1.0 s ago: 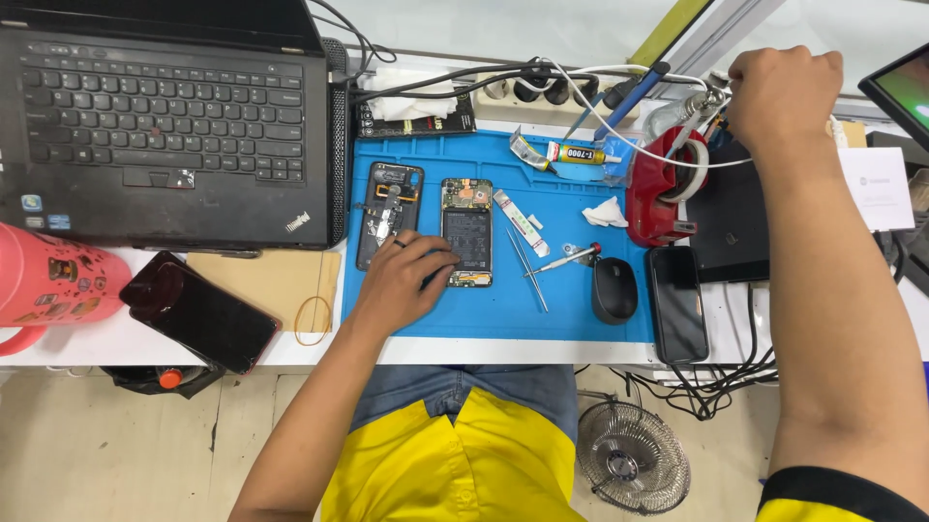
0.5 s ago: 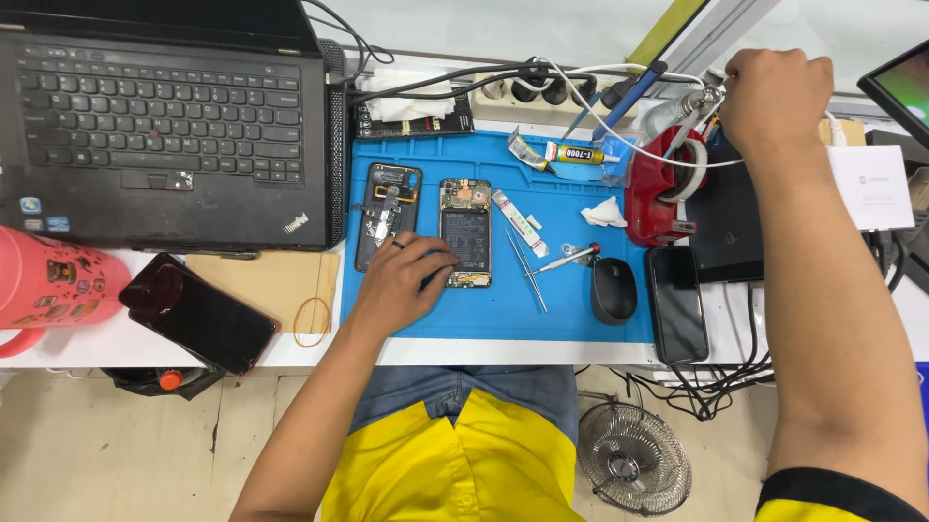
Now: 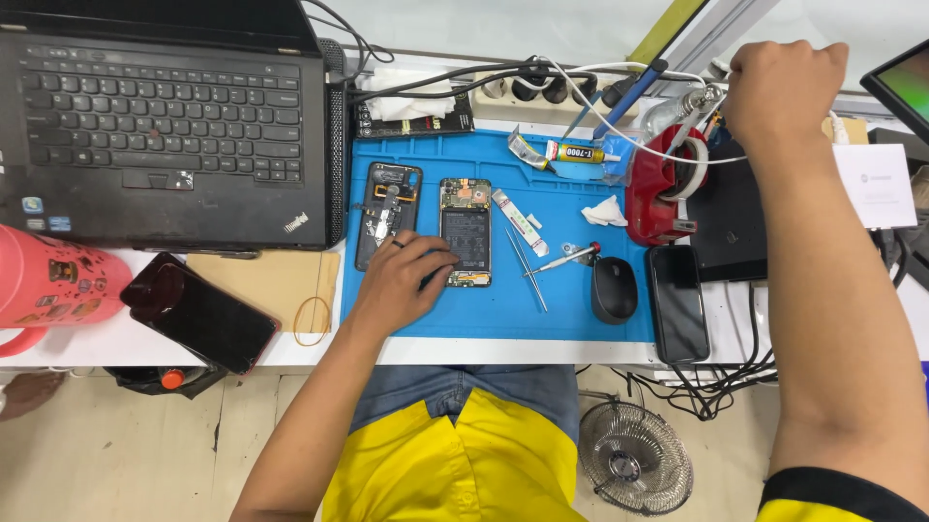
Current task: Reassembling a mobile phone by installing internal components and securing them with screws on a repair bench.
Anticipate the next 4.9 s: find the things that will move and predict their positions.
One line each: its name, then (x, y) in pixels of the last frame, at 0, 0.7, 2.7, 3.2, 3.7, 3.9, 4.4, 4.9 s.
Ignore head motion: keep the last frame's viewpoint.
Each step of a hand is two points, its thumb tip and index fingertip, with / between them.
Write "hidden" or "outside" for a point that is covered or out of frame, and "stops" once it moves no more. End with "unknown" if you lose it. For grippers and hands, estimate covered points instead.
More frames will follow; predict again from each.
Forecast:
right hand: (755, 76)/(740, 85) (757, 96)/(733, 101) unknown

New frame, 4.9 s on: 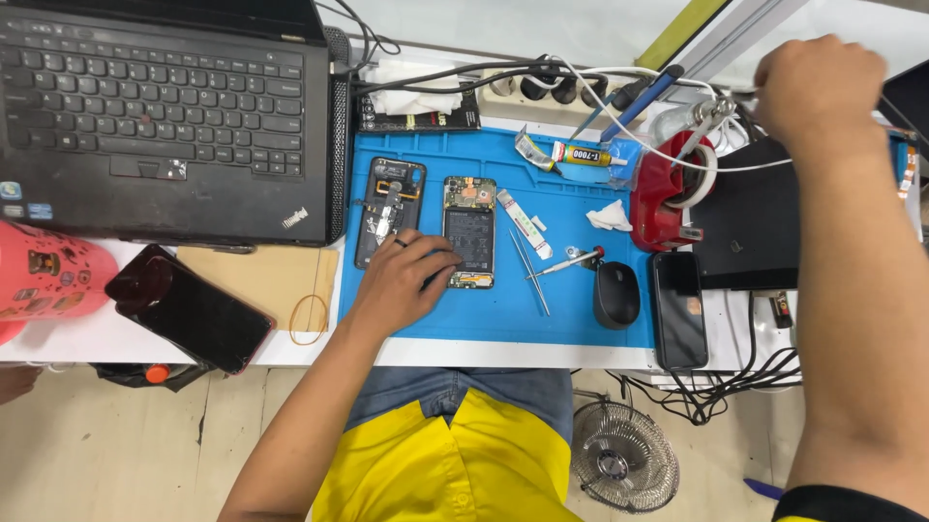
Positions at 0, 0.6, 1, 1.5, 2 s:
left hand: (453, 266)/(461, 256) (451, 260)/(454, 258) (449, 257)/(452, 257) (434, 258)/(452, 256) (425, 261)/(453, 256)
right hand: (782, 97)/(766, 83) (503, 277)/(485, 270) (491, 278)/(472, 274) (490, 280)/(469, 278) (489, 281)/(472, 282)

